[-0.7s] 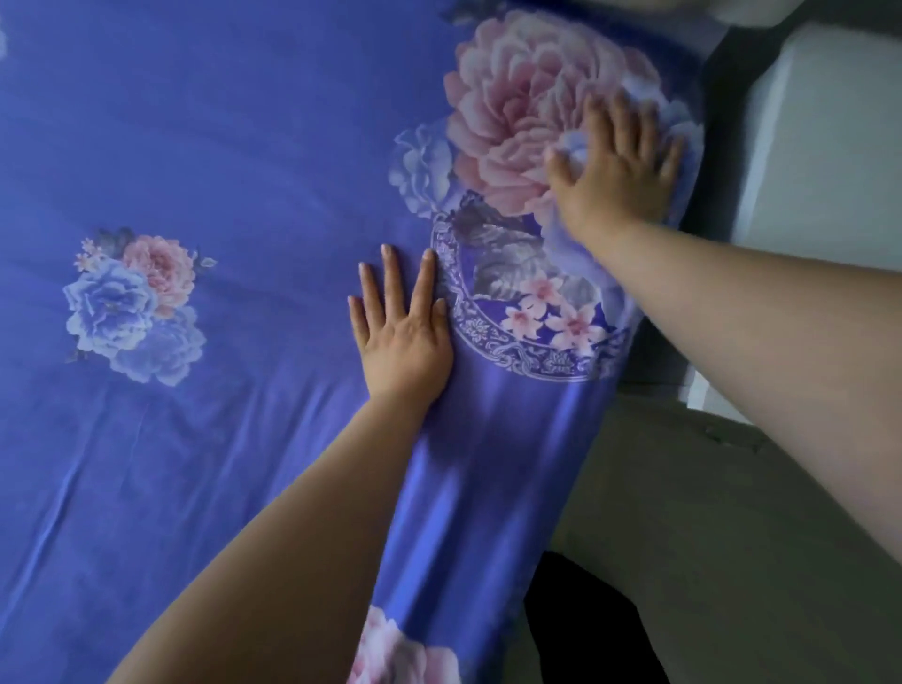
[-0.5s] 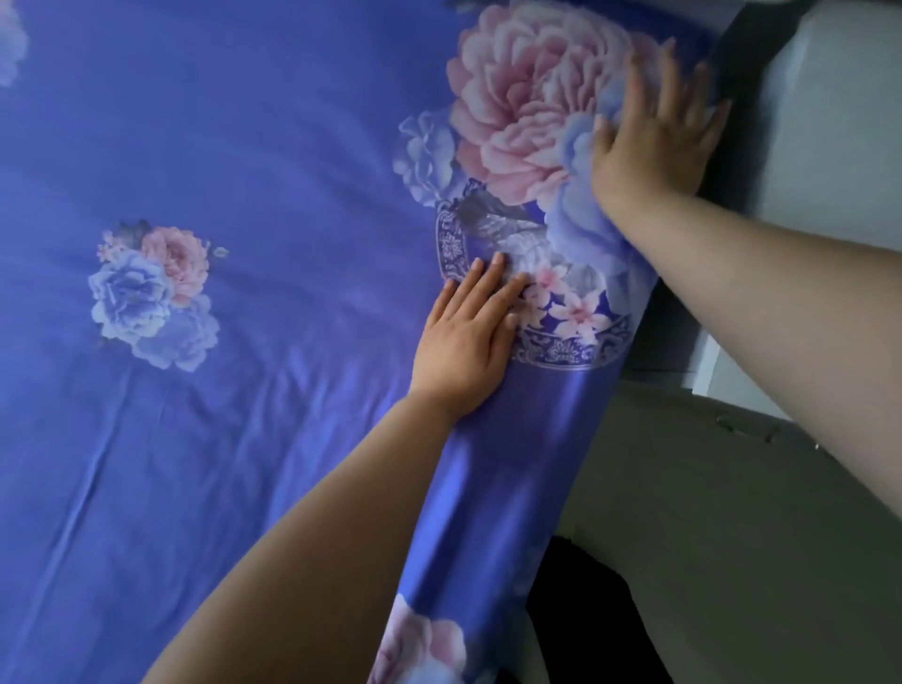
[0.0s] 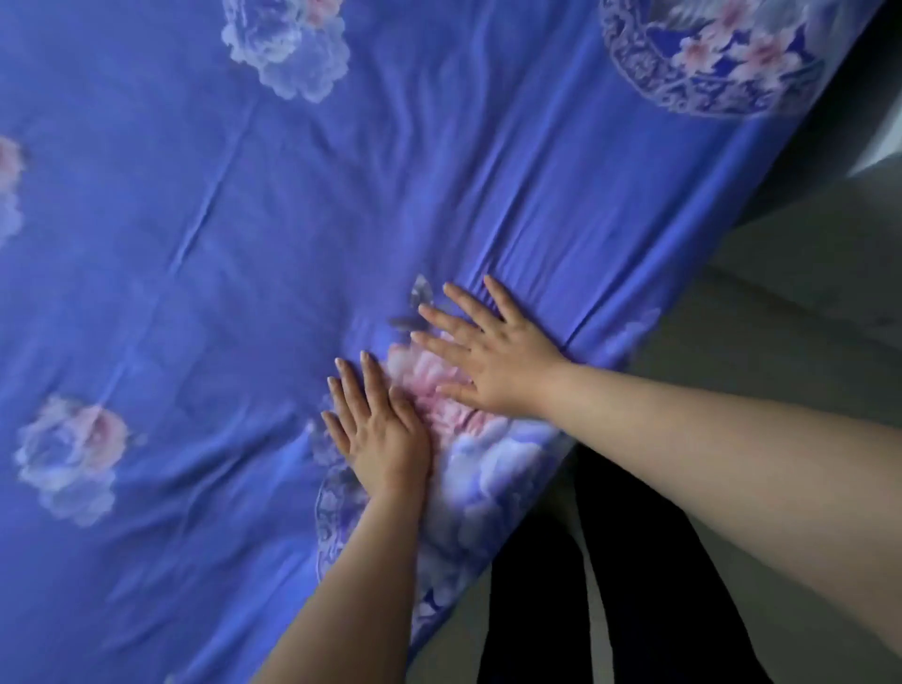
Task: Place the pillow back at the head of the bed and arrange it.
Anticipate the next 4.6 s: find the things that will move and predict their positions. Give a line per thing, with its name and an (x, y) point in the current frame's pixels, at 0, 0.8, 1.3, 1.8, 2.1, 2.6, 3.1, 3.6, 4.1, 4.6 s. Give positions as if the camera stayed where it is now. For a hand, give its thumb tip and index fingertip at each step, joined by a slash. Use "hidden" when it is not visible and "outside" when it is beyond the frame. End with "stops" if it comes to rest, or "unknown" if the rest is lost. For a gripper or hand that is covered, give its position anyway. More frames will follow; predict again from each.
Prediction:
left hand: (392, 405)/(362, 373) outside outside outside outside outside outside outside outside outside
right hand: (445, 403)/(429, 353) outside outside outside outside outside outside outside outside outside

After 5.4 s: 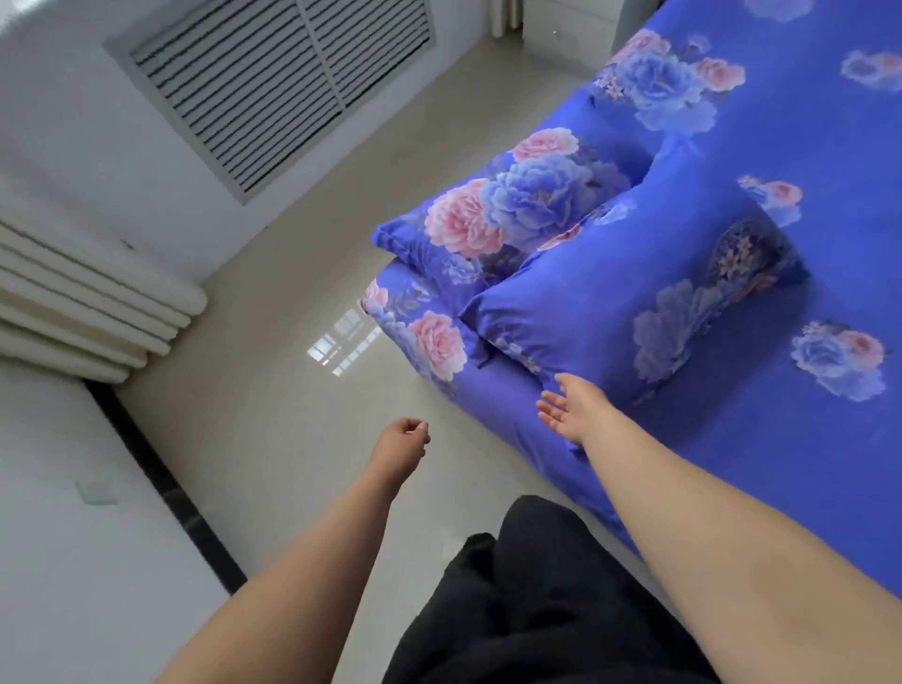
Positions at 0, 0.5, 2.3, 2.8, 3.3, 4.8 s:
blue pillow with large pink and blue flowers: (514, 214) (514, 214) (542, 14) outside outside outside
blue pillow with flower and butterfly print: (641, 282) (641, 282) hidden (615, 117) (673, 53) outside
left hand: (422, 423)/(428, 429) (431, 268)/(430, 278) outside outside outside outside
right hand: (552, 378)/(549, 383) (515, 287)/(496, 313) unknown

